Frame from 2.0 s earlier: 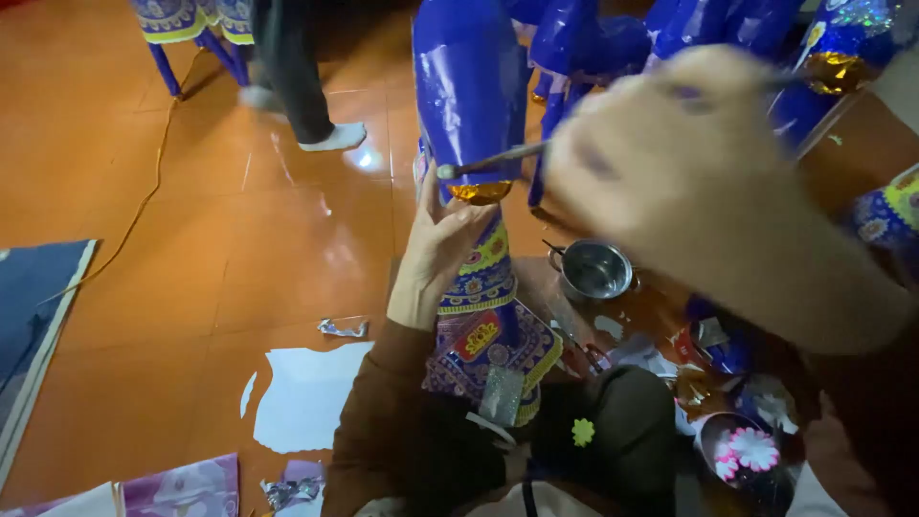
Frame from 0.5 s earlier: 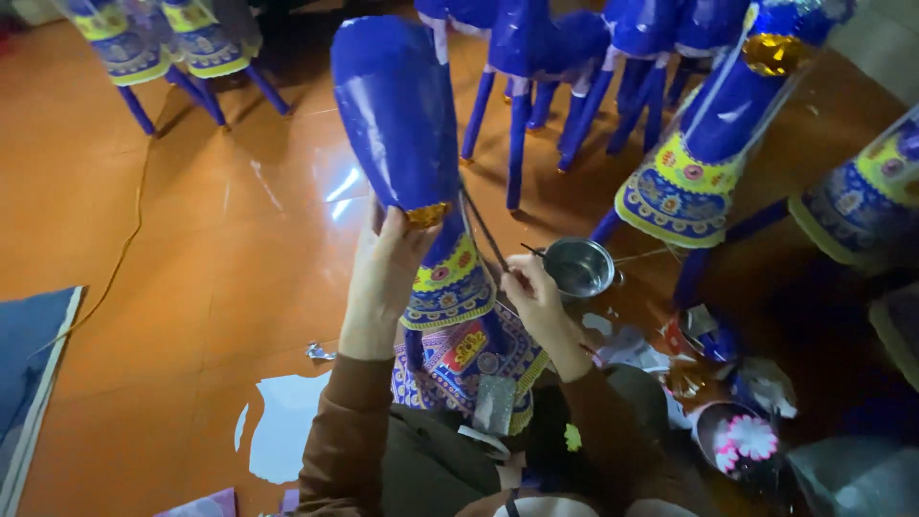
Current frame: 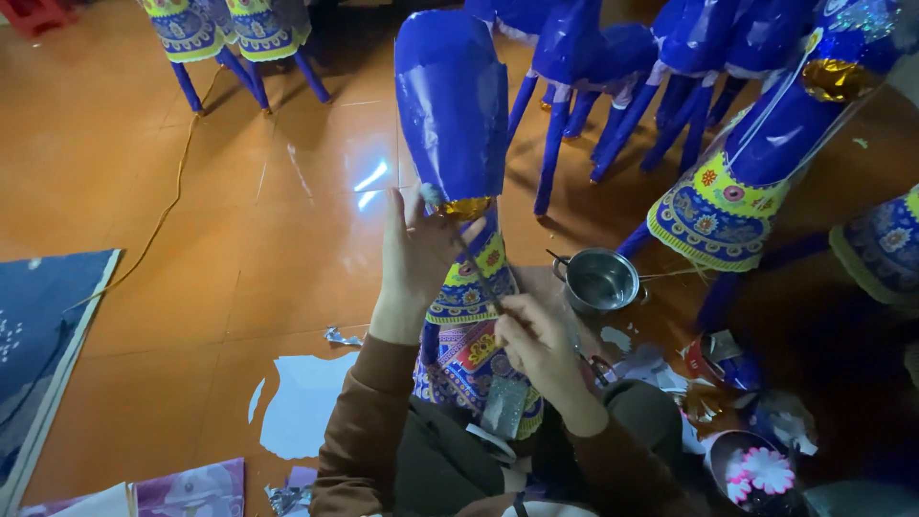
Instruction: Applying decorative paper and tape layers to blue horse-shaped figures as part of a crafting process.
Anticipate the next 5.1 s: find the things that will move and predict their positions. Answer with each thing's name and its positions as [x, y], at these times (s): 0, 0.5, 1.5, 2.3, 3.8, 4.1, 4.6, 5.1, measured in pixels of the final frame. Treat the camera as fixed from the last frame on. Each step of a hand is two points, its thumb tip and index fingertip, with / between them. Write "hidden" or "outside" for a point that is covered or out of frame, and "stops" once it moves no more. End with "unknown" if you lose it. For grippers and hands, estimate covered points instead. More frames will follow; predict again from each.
long glue brush: [471, 264] [500, 271] [579, 84] [521, 212] [620, 291] [609, 296] [618, 225] [395, 14]
left hand: [388, 191]/[428, 162] [436, 194]/[425, 162] [428, 205]/[453, 173] [436, 338]/[419, 312] [438, 329]/[424, 323] [441, 334]/[426, 328] stops
right hand: [504, 318]/[496, 311] [516, 310]/[495, 320] [632, 120]/[623, 103] [543, 237]/[534, 228] [622, 298]/[621, 301] [618, 301]/[616, 305] [620, 218]/[619, 210] [375, 105]/[374, 88]

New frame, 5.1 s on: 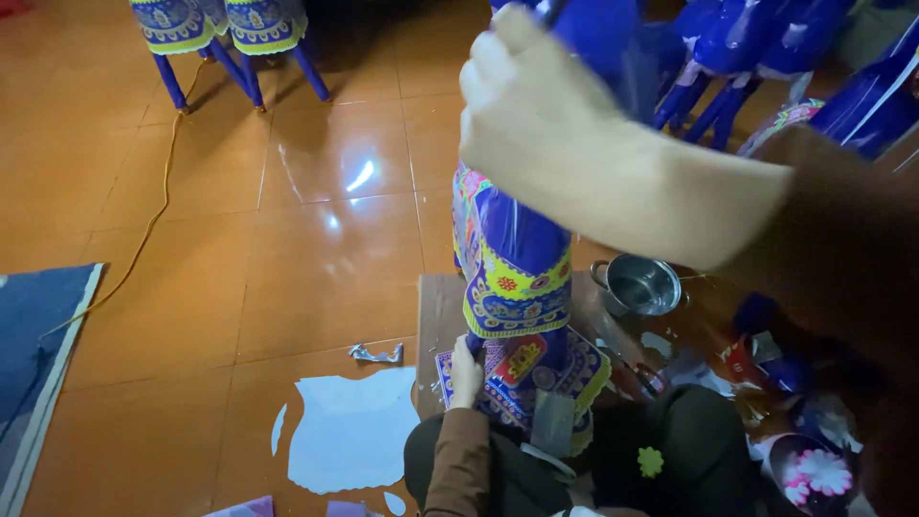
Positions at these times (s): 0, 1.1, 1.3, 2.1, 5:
long glue brush: [550, 14] [509, 44] [743, 31] [658, 201] [731, 275]
left hand: [483, 351]/[473, 337] [482, 348]/[469, 338] [479, 347]/[467, 342] [481, 344]/[468, 341] [456, 400]/[441, 402]
right hand: [510, 115]/[507, 96] [563, 120]/[573, 93] [739, 65]/[720, 57] [628, 237]/[615, 219] outside

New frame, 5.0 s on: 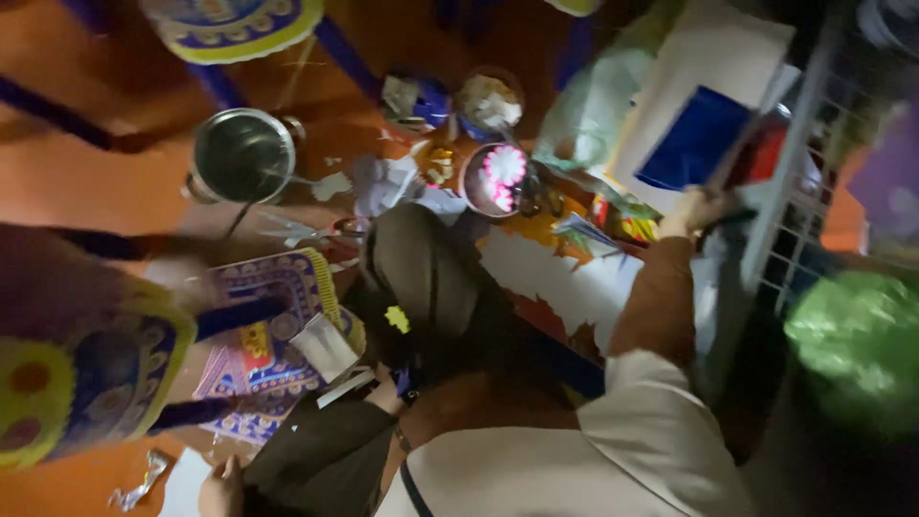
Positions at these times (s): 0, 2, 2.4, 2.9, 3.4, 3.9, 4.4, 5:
folded shiny blue foil sheet: [694, 139] [364, 279] [381, 293] [375, 296] [375, 303] [377, 316] [376, 316] [552, 172]
black-handled scissors: [534, 187] [520, 279] [492, 302] [486, 302] [475, 306] [470, 314] [466, 313] [633, 221]
left hand: [247, 442]/[241, 450] [344, 341]/[335, 333] [358, 351]/[347, 343] [361, 355]/[351, 350] [354, 361]/[344, 352] [354, 370]/[345, 362] [347, 372]/[335, 360] [414, 346]/[382, 285]
right hand: [692, 183]/[697, 186] [526, 278]/[515, 273] [494, 344]/[494, 298] [480, 342]/[483, 304] [471, 339]/[467, 329] [455, 341]/[452, 327] [445, 336]/[450, 329] [604, 227]/[613, 208]

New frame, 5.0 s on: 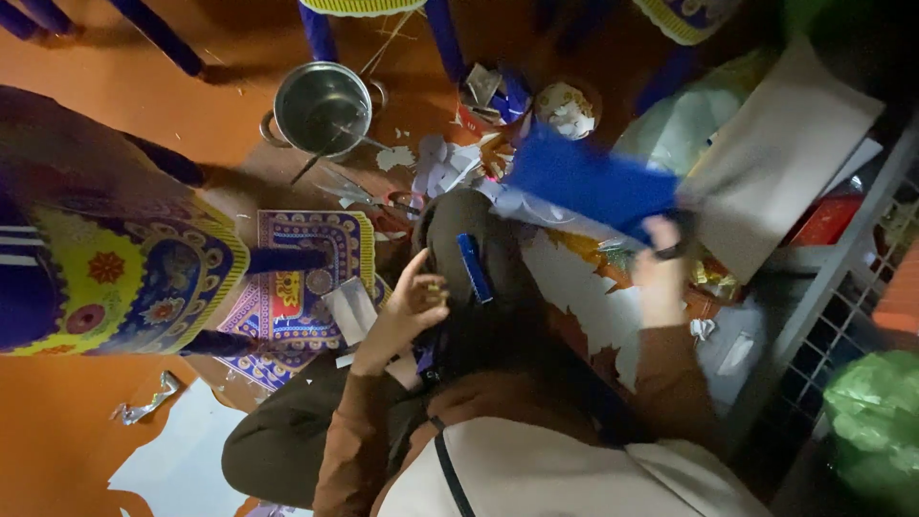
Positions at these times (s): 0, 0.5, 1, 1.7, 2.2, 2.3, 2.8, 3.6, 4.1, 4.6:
folded shiny blue foil sheet: [592, 184] [741, 207] [741, 207] [741, 207] hidden hidden hidden hidden hidden hidden
black-handled scissors: [666, 238] [686, 240] [586, 215] hidden hidden hidden hidden hidden hidden hidden
shiny blue foil strip: [474, 269] [472, 267] [428, 259] [363, 320] [316, 462] [316, 460] outside [286, 454] [220, 397] [159, 403]
left hand: [448, 318]/[425, 256] [476, 281]/[486, 271] [447, 262]/[434, 270] [391, 314]/[375, 319] [314, 468]/[316, 456] [316, 465]/[317, 457] outside [285, 459]/[273, 445] [165, 509]/[153, 483] outside
right hand: [640, 239]/[651, 222] [683, 236]/[711, 218] [589, 224]/[601, 209] [370, 325]/[379, 315] [331, 440]/[324, 444] [333, 439]/[329, 442] [327, 433]/[319, 439] [295, 442]/[293, 437] [314, 255]/[307, 250] [351, 192]/[323, 179]

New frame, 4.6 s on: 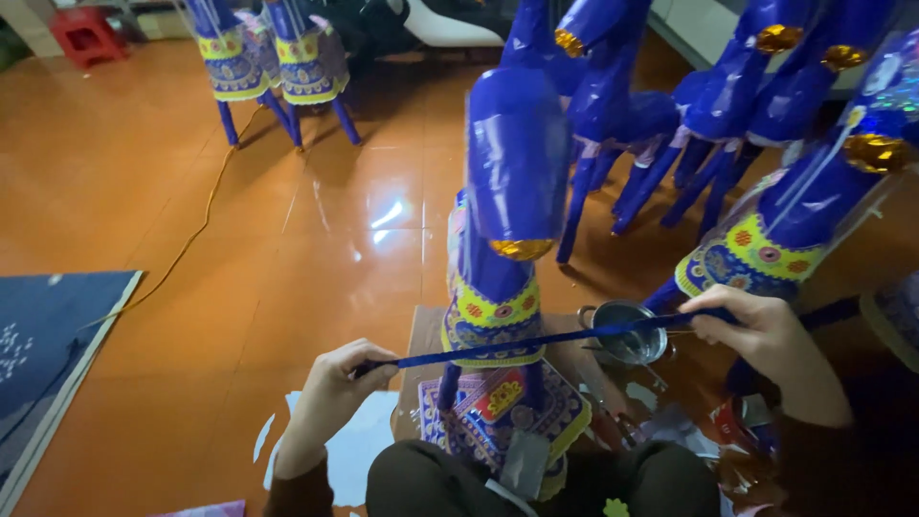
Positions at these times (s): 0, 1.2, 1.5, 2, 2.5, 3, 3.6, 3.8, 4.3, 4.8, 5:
long glue brush: [643, 366] [646, 340] [600, 344] [589, 351] [481, 319] [474, 305] [464, 297] [520, 337] [623, 328] [613, 359] [613, 359]
shiny blue foil strip: [546, 339] outside stops
left hand: [397, 377]/[396, 372] [430, 471]/[420, 452] [424, 459]/[418, 447] [430, 295]/[444, 266] [417, 279]/[443, 237] [425, 282]/[446, 237] [406, 267]/[441, 223] [394, 247]/[423, 217] [410, 217]/[440, 210] [454, 225]/[469, 219] [460, 233]/[463, 227]
right hand: [693, 332]/[683, 315] [641, 357]/[640, 341] [605, 380]/[608, 360] [597, 379]/[583, 369] [499, 356]/[482, 355] [498, 345]/[485, 350] [493, 328]/[482, 330] [536, 359]/[527, 350] [621, 332]/[631, 312] [513, 92]/[509, 72] [488, 97]/[493, 100]

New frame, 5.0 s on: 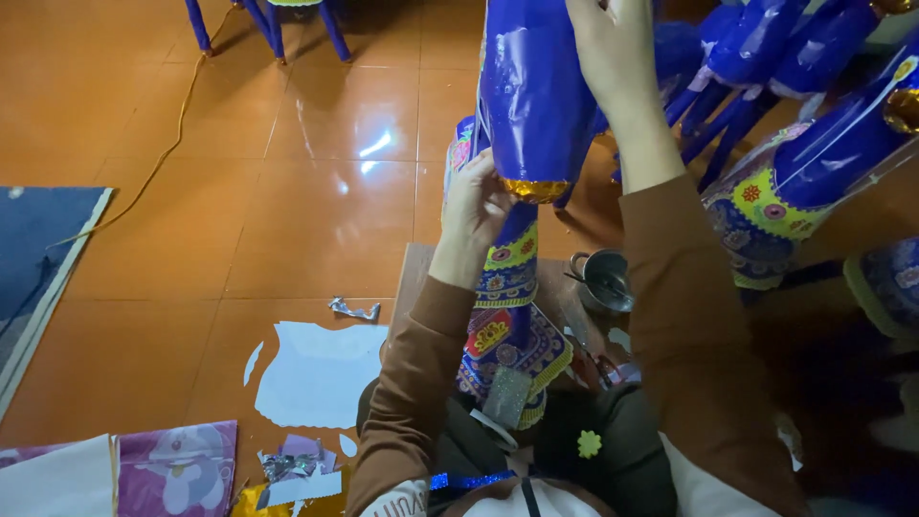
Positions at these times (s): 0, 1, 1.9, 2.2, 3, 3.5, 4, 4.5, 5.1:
shiny blue foil strip: [471, 480] [471, 480] [471, 480] [471, 480] [471, 480] [471, 480] [422, 463] [482, 345] [528, 284]
left hand: [498, 152]/[502, 146] [440, 114]/[497, 113] [490, 163]/[454, 117] [492, 163]/[457, 120] [503, 249]/[499, 224] [412, 335]/[411, 327] [412, 379]/[412, 363] [464, 373]/[470, 346] [410, 310]/[417, 300]
right hand: outside outside [520, 144]/[514, 131] [515, 143]/[507, 133] [580, 178]/[546, 179] [561, 278]/[550, 279] [451, 481]/[442, 455] [519, 361]/[515, 339] [626, 300]/[626, 286]

